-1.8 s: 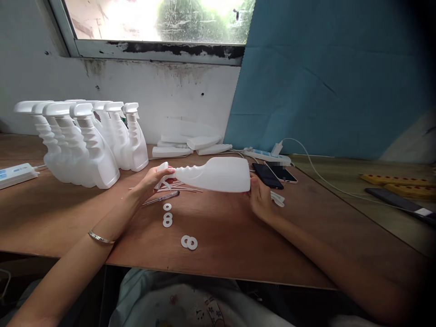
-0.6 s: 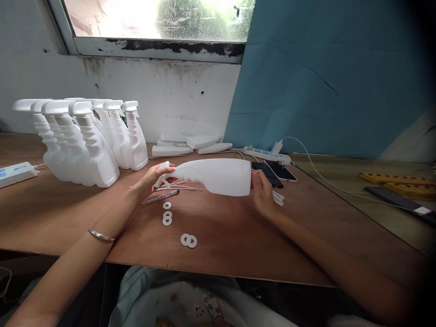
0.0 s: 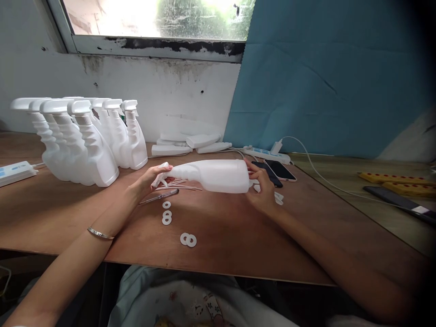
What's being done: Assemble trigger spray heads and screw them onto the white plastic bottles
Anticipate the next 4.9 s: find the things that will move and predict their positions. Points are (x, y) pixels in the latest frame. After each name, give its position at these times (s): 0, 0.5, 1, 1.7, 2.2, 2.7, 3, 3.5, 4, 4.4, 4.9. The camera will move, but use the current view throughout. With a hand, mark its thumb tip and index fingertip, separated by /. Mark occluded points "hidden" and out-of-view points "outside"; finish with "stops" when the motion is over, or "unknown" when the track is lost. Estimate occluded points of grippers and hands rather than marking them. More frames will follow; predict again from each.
white spray bottle with trigger head: (215, 175) (217, 175) (214, 178) (203, 201) (210, 192) (217, 197) (212, 198) (216, 187) (142, 147) (118, 155) (118, 154)
left hand: (175, 168)/(175, 170) (176, 166)/(174, 169) (175, 164)/(171, 168) (159, 151)/(156, 150) (196, 126)/(204, 133) (231, 140)/(222, 139) (218, 144)/(213, 139) (237, 175)/(227, 170) (156, 156)/(142, 148) (131, 157)/(106, 145) (136, 159)/(114, 140)
right hand: (241, 185)/(248, 182) (238, 181)/(240, 178) (240, 176)/(242, 190) (220, 227)/(230, 211) (206, 247)/(203, 251) (208, 257)/(203, 260) (209, 258)/(204, 261) (206, 234)/(196, 237) (209, 228)/(197, 226) (209, 223)/(203, 221) (211, 215)/(206, 215)

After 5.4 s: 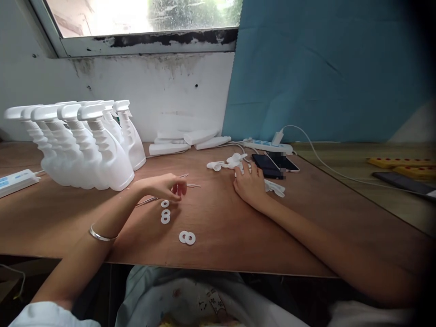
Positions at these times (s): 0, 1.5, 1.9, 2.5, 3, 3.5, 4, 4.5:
white trigger spray head: (238, 175) (202, 194) (204, 196) (203, 196) (204, 200) stops
white ring washer: (190, 238) (197, 221) (202, 194) (202, 195) (203, 197) (204, 200) stops
left hand: (179, 199)/(181, 196) (200, 226)/(196, 220) (203, 197)/(195, 194) (204, 197)/(198, 195) (206, 207)/(198, 200) (209, 212)/(201, 206) (207, 208)/(203, 205) (207, 210)/(204, 200)
right hand: (238, 177)/(236, 170) (212, 204)/(206, 201) (212, 203)/(210, 202) (212, 203)/(209, 202) (212, 206)/(209, 199) (211, 212)/(206, 203) (210, 207)/(208, 205) (210, 211)/(207, 201)

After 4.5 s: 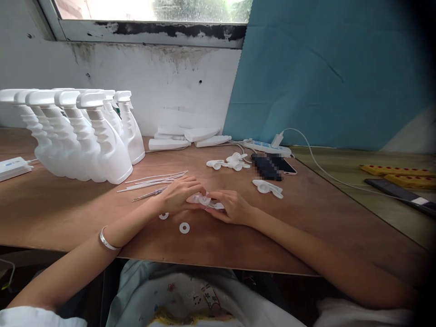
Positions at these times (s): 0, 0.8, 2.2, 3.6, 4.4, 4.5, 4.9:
thin white dip tube: hidden (163, 178) (169, 174) (155, 152) (188, 158) (191, 156) (161, 160)
left hand: (206, 208)/(203, 198) (205, 203)/(201, 198) (170, 179)/(168, 181) (180, 161)/(179, 159) (191, 188)/(190, 188) (192, 187)/(191, 186) (203, 188)/(201, 182)

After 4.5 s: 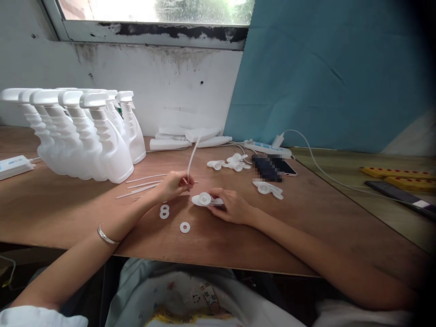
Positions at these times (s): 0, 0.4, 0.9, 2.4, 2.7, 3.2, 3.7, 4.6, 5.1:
white trigger spray head: (205, 200) (206, 200) (206, 199) (210, 200) (210, 200) (208, 198) (213, 183) (222, 173) (267, 161)
thin white dip tube: (192, 156) (163, 159) (165, 160) (181, 163) (175, 176) (181, 155) (176, 147) (188, 136) (223, 147)
left hand: (193, 187)/(192, 186) (204, 187)/(202, 182) (203, 190)/(202, 186) (206, 194)/(210, 193) (204, 192)/(211, 189) (207, 193)/(208, 183) (197, 178)/(200, 171) (171, 146)/(168, 140) (156, 132)/(154, 132)
right hand: (210, 206)/(208, 196) (210, 206)/(208, 195) (211, 206)/(208, 195) (210, 205)/(208, 194) (210, 204)/(208, 193) (209, 204)/(207, 190) (216, 187)/(218, 180) (228, 174)/(229, 174) (281, 153)/(268, 153)

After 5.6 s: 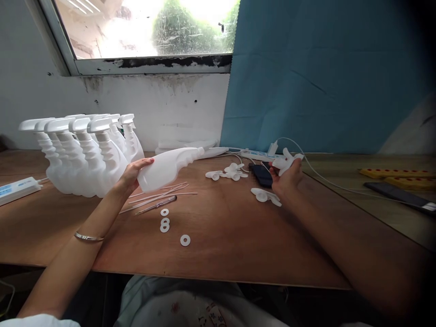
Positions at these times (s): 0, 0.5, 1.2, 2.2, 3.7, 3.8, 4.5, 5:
white plastic bottle: (167, 168) (168, 170) (174, 200) (179, 190) (184, 177) (184, 184) (177, 183) (193, 186)
white trigger spray head: (285, 163) (277, 162) hidden (229, 191) (235, 187) (233, 188) (229, 193) (255, 161)
left hand: (154, 160)/(156, 162) (156, 163)/(159, 165) (167, 182)/(170, 189) unknown
right hand: (299, 160)/(287, 157) (288, 160)/(276, 160) unknown

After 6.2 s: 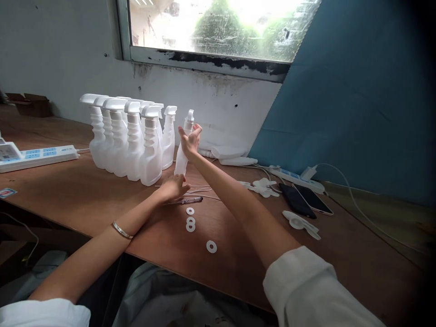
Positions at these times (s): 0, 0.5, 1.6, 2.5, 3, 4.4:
white plastic bottle: (183, 154) (172, 153) (177, 148) stops
white trigger spray head: (189, 121) (177, 115) (181, 113) stops
white trigger spray head: (245, 185) (245, 185) (229, 202) (225, 219) (228, 228) (224, 224)
white ring washer: (212, 246) (212, 246) (213, 237) (222, 215) (223, 221) (222, 218)
left hand: (190, 185)/(186, 183) (191, 187)/(186, 186) (215, 245)/(216, 236) (225, 220)/(221, 211) (225, 230)/(221, 223) (220, 229)/(220, 226)
right hand: (180, 126)/(195, 124) (169, 133)/(179, 128) (235, 213)/(226, 197) (231, 217)/(224, 211) (225, 234)/(226, 226) (224, 233)/(223, 223)

